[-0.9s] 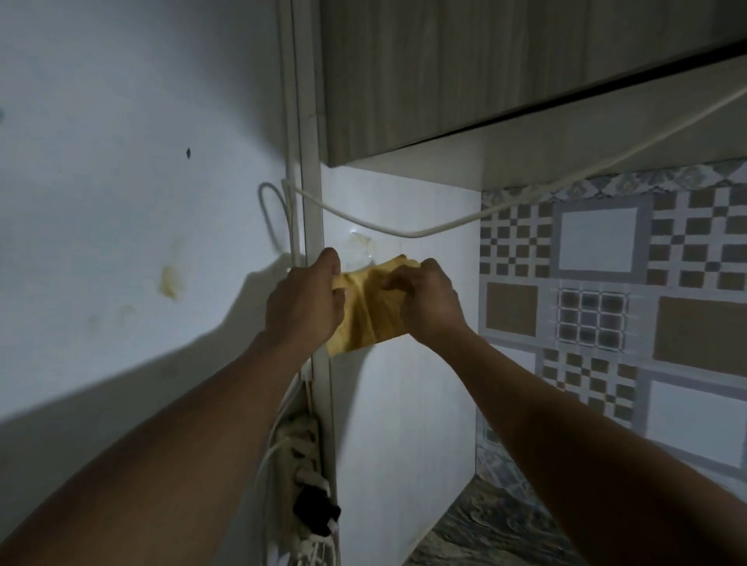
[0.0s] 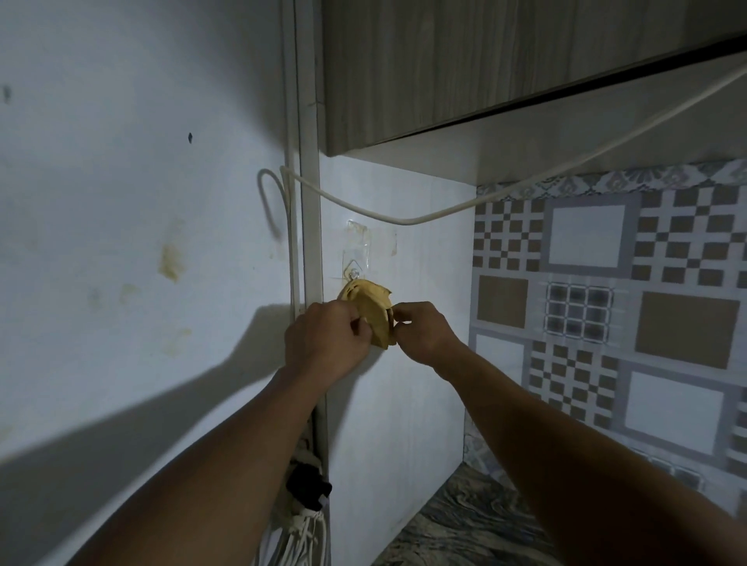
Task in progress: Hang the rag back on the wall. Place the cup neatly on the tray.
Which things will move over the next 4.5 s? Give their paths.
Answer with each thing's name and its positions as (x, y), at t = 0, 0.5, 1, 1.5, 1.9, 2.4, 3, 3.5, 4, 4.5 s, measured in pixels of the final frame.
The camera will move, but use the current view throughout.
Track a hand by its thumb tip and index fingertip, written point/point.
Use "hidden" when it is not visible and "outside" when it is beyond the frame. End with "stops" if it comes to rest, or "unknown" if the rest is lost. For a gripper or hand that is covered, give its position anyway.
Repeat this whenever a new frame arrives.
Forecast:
yellow rag: (370, 309) (356, 304) (356, 304) (356, 304) (356, 304) hidden hidden hidden hidden hidden
left hand: (364, 316)/(358, 328) (431, 319)/(419, 338) outside/(542, 564) outside outside outside outside outside outside outside
right hand: (402, 330)/(378, 325) (464, 332)/(442, 330) outside/(565, 543) outside outside outside outside outside outside outside

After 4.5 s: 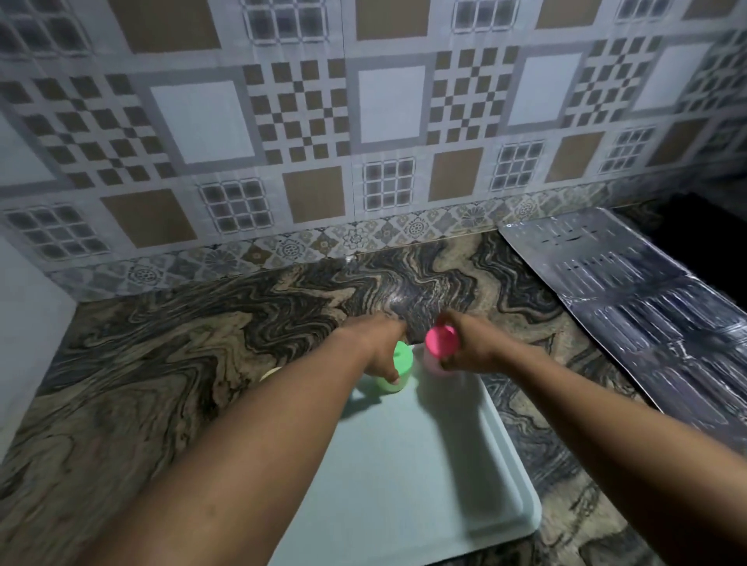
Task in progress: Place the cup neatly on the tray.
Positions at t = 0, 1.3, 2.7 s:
green lidded cup: (398, 365) (394, 382) (394, 382)
pink lidded cup: (441, 349) (444, 370) (444, 370)
pale rectangular tray: (391, 467) (387, 453) (336, 318)
left hand: (400, 380)/(397, 337) (400, 539)/(372, 469) (332, 354)/(317, 328)
right hand: (442, 368)/(437, 327) (429, 516)/(427, 464) (355, 344)/(357, 317)

